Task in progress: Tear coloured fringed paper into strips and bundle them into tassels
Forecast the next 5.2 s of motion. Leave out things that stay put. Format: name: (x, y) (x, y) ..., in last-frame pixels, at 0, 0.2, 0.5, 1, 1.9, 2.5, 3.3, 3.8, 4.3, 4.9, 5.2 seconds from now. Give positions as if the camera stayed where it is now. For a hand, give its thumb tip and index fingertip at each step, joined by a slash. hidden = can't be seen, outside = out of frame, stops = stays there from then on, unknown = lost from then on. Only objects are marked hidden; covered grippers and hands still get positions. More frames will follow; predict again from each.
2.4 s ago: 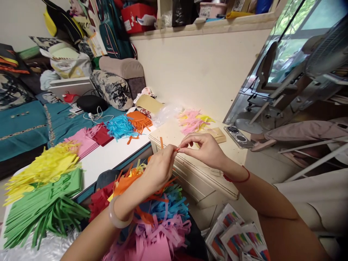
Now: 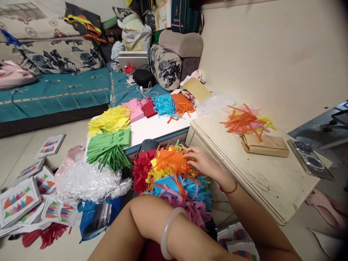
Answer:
orange fringed paper sheet: (171, 160) (171, 160) (171, 160) (177, 159) (206, 146) (257, 139) (255, 127) (195, 124) (209, 122) (200, 133) (229, 136)
right hand: (189, 161)/(184, 159) (185, 159)/(183, 161) (187, 162)/(184, 161) (189, 154)/(189, 155) (218, 138)/(212, 139) (274, 140)/(268, 123) (247, 133)/(287, 94) (217, 121)/(210, 107) (246, 128)/(238, 116) (209, 125)/(204, 111) (245, 138)/(235, 122)

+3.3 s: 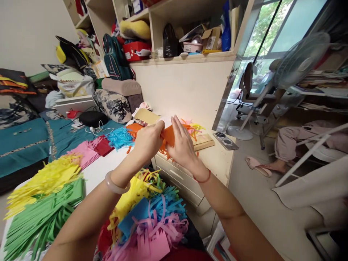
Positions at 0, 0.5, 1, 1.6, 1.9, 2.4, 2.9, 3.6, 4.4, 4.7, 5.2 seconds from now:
orange fringed paper sheet: (168, 136) (142, 145) (151, 140) (150, 151) (170, 145) (208, 170) (203, 171) (202, 168) stops
left hand: (156, 134)/(162, 133) (127, 150)/(127, 149) (130, 148)/(130, 148) (139, 152)/(139, 153) (158, 156)/(160, 157) (202, 174)/(204, 176) (196, 178)/(200, 173) (193, 168)/(192, 169) (194, 166)/(191, 171) (192, 163)/(189, 167) (200, 172)/(204, 166)
right hand: (167, 141)/(170, 115) (159, 137)/(151, 129) (178, 135)/(170, 130) (155, 142)/(148, 133) (181, 142)/(171, 134) (255, 159)/(249, 154) (213, 182)/(205, 175) (210, 171)/(212, 172) (210, 166)/(211, 170) (207, 165)/(211, 169) (207, 164)/(211, 167)

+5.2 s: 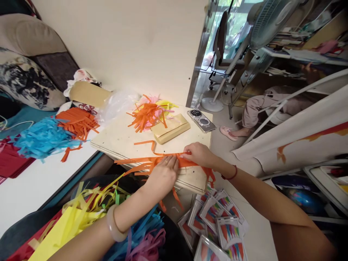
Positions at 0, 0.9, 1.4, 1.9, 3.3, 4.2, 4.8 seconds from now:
orange fringed paper sheet: (177, 160) (176, 159) (173, 159) (171, 160) (168, 160) (180, 158) (177, 157)
left hand: (174, 168)/(178, 159) (168, 171)/(172, 160) (156, 165)/(162, 157) (162, 173)/(171, 166) unknown
right hand: (182, 154)/(187, 156) (180, 164)/(177, 164) (182, 163)/(176, 164) (183, 164)/(177, 165) (184, 164)/(178, 163) (200, 162)/(195, 152) (192, 154)/(195, 159)

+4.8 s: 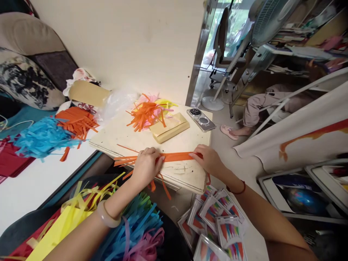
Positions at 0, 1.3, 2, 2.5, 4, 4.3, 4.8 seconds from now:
left hand: (162, 156)/(160, 160) (169, 158)/(168, 162) (169, 158)/(168, 159) (170, 164)/(170, 165) (168, 162)/(168, 164) (163, 160)/(162, 163) (165, 161)/(170, 161)
right hand: (191, 153)/(194, 158) (196, 160)/(191, 153) (184, 159)/(179, 154) (187, 158)/(187, 161) (182, 156)/(182, 159) (183, 153)/(186, 155) (187, 154)/(177, 157)

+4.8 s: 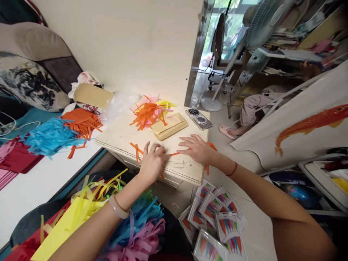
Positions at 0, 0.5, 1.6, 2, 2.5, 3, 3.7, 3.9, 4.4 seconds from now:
orange fringed paper sheet: (173, 154) (175, 153) (120, 158) (75, 167) (63, 181) (88, 222) (103, 185) (125, 205) (146, 114)
left hand: (166, 156)/(170, 157) (171, 154)/(171, 155) (77, 142)/(89, 150) (30, 135)/(41, 142) (34, 139)/(57, 141) (90, 179)/(105, 177) (126, 178)/(133, 169) (129, 170)/(132, 171) (69, 178)/(56, 155)
right hand: (186, 151)/(177, 153) (174, 154)/(176, 158) (106, 144)/(112, 143) (106, 114)/(109, 110) (98, 103)/(99, 103) (85, 183)/(81, 182) (126, 176)/(127, 170) (131, 166)/(132, 166) (155, 96)/(157, 97)

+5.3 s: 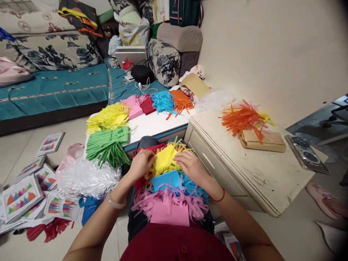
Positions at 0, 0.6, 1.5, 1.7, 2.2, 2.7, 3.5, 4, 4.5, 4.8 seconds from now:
blue fringed paper sheet: (166, 181) (166, 181) (166, 181) (166, 181) (166, 181) (166, 181) (167, 187) (200, 170) (254, 145) (292, 116)
left hand: (155, 156)/(154, 158) (155, 153)/(153, 155) (168, 180)/(170, 176) (175, 202)/(174, 198) (160, 190)/(160, 186) (160, 179)/(164, 178) (164, 184)/(164, 184) (157, 178)/(153, 179) (246, 133)/(250, 130) (288, 104)/(278, 109)
right hand: (178, 160)/(171, 161) (171, 177)/(174, 175) (183, 179)/(180, 176) (185, 183)/(185, 183) (187, 179)/(185, 180) (196, 168)/(193, 166) (173, 180)/(170, 179) (231, 148)/(227, 146) (277, 134)/(276, 132) (293, 109)/(314, 91)

